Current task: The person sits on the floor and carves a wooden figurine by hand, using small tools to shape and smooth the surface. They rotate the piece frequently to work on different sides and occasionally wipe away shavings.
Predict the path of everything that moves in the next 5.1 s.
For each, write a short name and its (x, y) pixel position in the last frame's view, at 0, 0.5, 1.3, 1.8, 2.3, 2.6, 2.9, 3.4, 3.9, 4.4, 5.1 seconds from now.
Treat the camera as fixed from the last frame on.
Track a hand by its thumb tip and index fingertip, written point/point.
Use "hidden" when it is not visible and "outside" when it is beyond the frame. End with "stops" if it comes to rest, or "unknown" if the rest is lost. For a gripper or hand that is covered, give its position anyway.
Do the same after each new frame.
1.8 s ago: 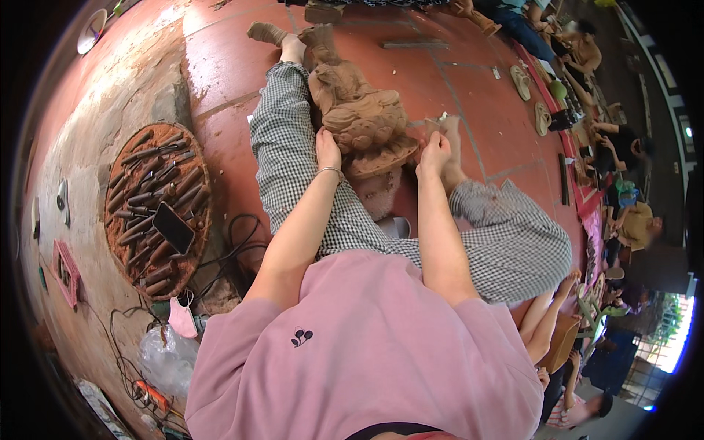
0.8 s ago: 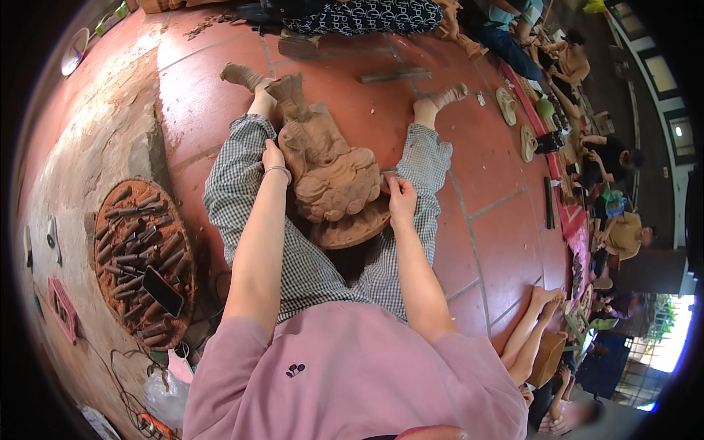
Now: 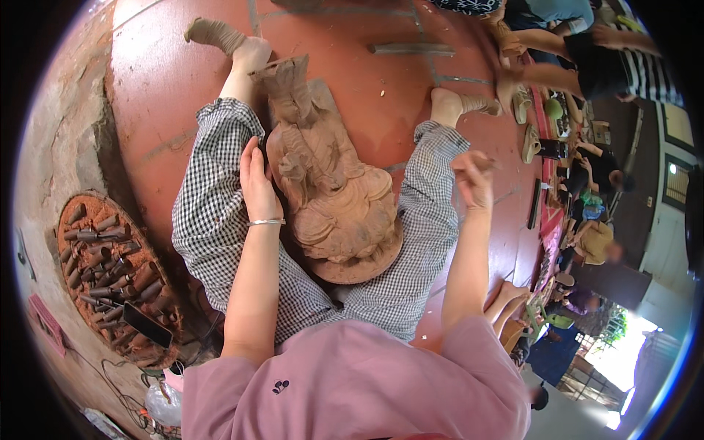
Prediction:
carved wooden Buddha figurine: (332, 189) (333, 189) (320, 191) (327, 193) (299, 174) (292, 173) (300, 170) (304, 161) (322, 173) (329, 181) (339, 194)
small folded sandpaper strip: (475, 164) (429, 141) (378, 168) (382, 178) (369, 170) (362, 162) (362, 158) (383, 163) (382, 189) (392, 200) (402, 212)
left hand: (253, 147)/(256, 135) (258, 140)/(260, 130) (265, 125)/(287, 124) (278, 123)/(267, 96) (263, 96)/(255, 75) (267, 97)/(262, 74) (276, 101)/(280, 77) (264, 140)/(267, 134) (274, 159)/(294, 160) (288, 171)/(285, 174) (291, 171)/(295, 165)
right hand: (457, 153)/(457, 154) (418, 133)/(414, 142) (367, 164)/(345, 166) (366, 174)/(364, 162) (359, 169)/(348, 164) (351, 166)/(340, 161) (353, 163)/(344, 163) (376, 161)/(353, 157) (385, 182)/(375, 171) (382, 189)/(355, 183) (389, 217)/(399, 198)

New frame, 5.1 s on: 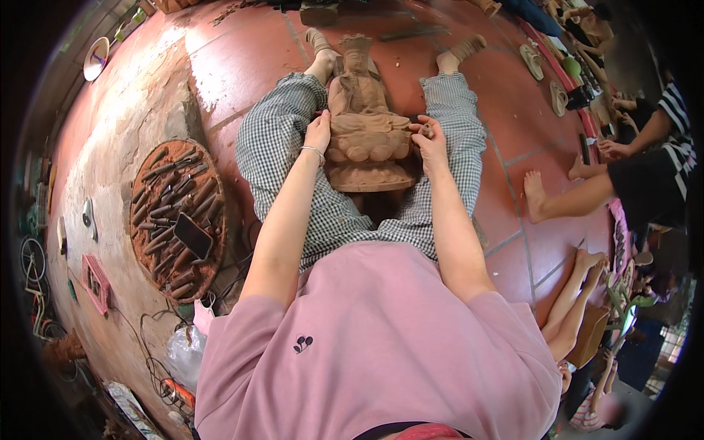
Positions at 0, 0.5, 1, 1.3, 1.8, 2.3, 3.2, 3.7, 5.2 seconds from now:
small folded sandpaper strip: (422, 130) (397, 121) (342, 115) (334, 127) (321, 121) (332, 130) (327, 122) hidden hidden
left hand: (325, 109)/(332, 115) (320, 116)/(327, 118) (319, 119)/(328, 120) (323, 119)/(334, 125) (322, 122)/(337, 129) (326, 126)/(337, 133) stops
right hand: (411, 135)/(416, 119) (387, 116)/(390, 111) (344, 119)/(345, 111) (339, 134)/(336, 124) (330, 130)/(325, 122) (337, 135)/(334, 126) (334, 129)/(333, 123) (341, 128)/(339, 125) (348, 129)/(349, 128)

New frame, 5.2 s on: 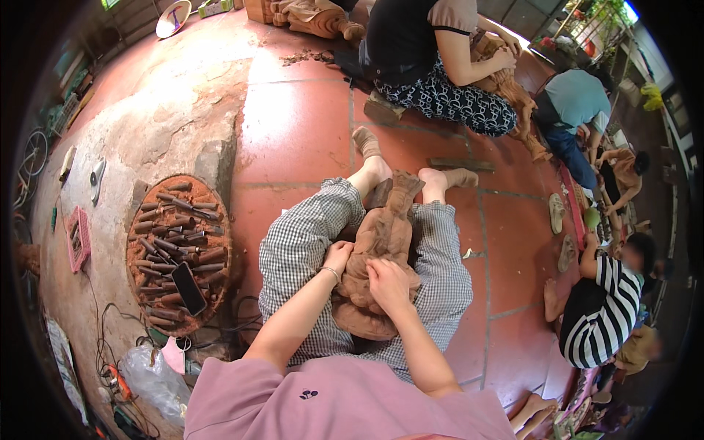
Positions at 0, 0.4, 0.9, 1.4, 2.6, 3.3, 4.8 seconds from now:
left hand: (352, 242)/(356, 244) (352, 243)/(356, 245) (353, 242)/(357, 244) (352, 243)/(356, 245) (341, 241)/(347, 242) (332, 241)/(345, 241) (363, 246)/(358, 253)
right hand: (369, 267)/(370, 265) (372, 271)/(372, 267) (369, 266)/(370, 262) (371, 272)/(371, 266) (353, 261)/(352, 259) (367, 276)/(366, 274) (399, 275)/(401, 276)

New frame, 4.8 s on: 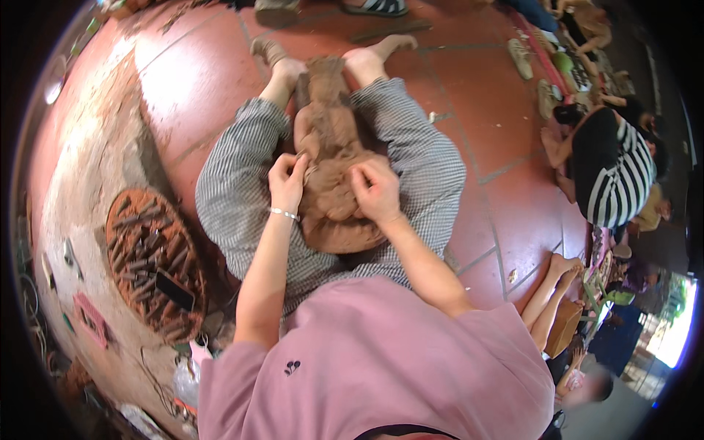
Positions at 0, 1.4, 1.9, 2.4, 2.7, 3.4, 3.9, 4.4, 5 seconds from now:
small folded sandpaper strip: (307, 172) (350, 196) (348, 181) (347, 184) (339, 187) stops
left hand: (304, 157)/(302, 166) (348, 193)/(347, 187) (340, 188)/(339, 183) (340, 185)/(340, 181) (334, 185)/(332, 181) (333, 188)/(334, 182) (332, 188)/(334, 182) (332, 186)/(331, 180) (334, 185)/(339, 178)
right hand: (354, 172)/(356, 172) (371, 170)/(372, 170) (363, 174)/(364, 173) (365, 173)/(367, 171) stops

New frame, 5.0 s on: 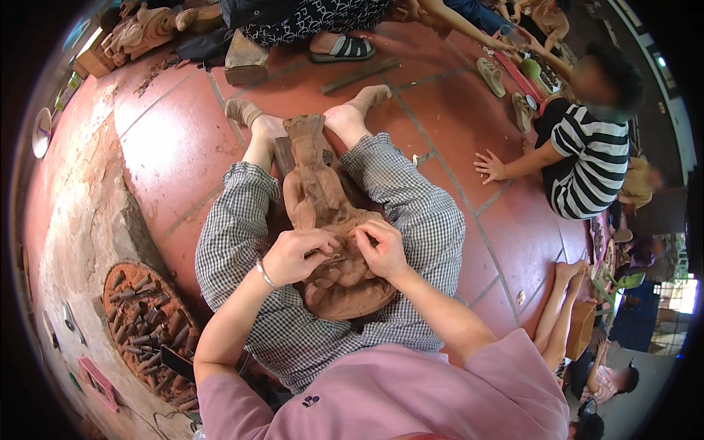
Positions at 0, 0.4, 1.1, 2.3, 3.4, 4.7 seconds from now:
carved wooden Buddha figurine: (330, 222) (330, 222) (329, 222) (330, 229) (331, 232) (318, 238)
small folded sandpaper strip: (331, 256) (328, 257) (330, 252) (332, 244) (306, 242) (282, 229)
left hand: (325, 254)/(329, 247) (323, 255)/(321, 249) (322, 250)/(320, 249) (319, 246)/(319, 239) (300, 238)/(301, 245) (282, 231)/(281, 230)
right hand: (358, 232)/(357, 232) (358, 233)/(357, 233) (359, 230)/(360, 231) (363, 229)/(362, 231) (369, 226)/(365, 229) (341, 257)/(332, 249)

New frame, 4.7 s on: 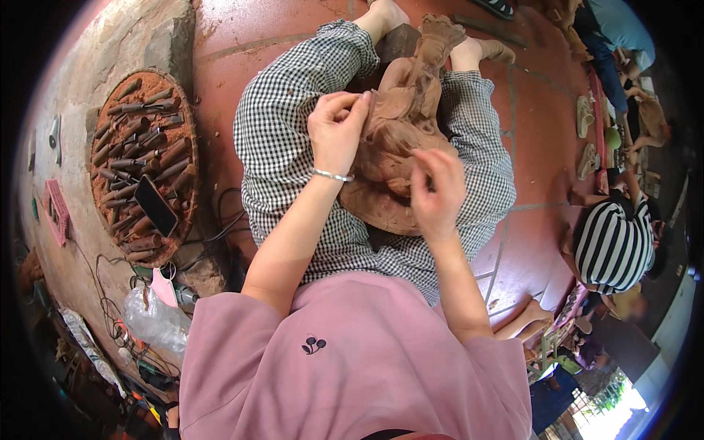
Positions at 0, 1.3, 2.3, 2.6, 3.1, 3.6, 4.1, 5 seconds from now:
carved wooden Buddha figurine: (403, 132) (410, 130) (413, 127) (411, 127) (421, 132) (423, 124) (423, 136) (423, 129)
small folded sandpaper strip: (371, 101) (392, 131) (383, 119) (385, 123) (374, 120) (368, 111) (368, 109) (366, 105)
glass mug of tea: hidden hidden hidden (530, 18) (530, 18) (472, 30) (478, 19) (456, 69)
left hand: (371, 102)/(368, 102) (399, 79)/(396, 81) (394, 73)/(395, 79) (394, 75)/(397, 80) (377, 46)/(379, 52) (454, 60)/outside (468, 48)/outside (420, 101)/outside
right hand: (418, 163)/(418, 149) (391, 146)/(392, 127) (387, 133)/(391, 134) (389, 143)/(394, 141) (381, 135)/(389, 138) (368, 123)/(372, 122) stops

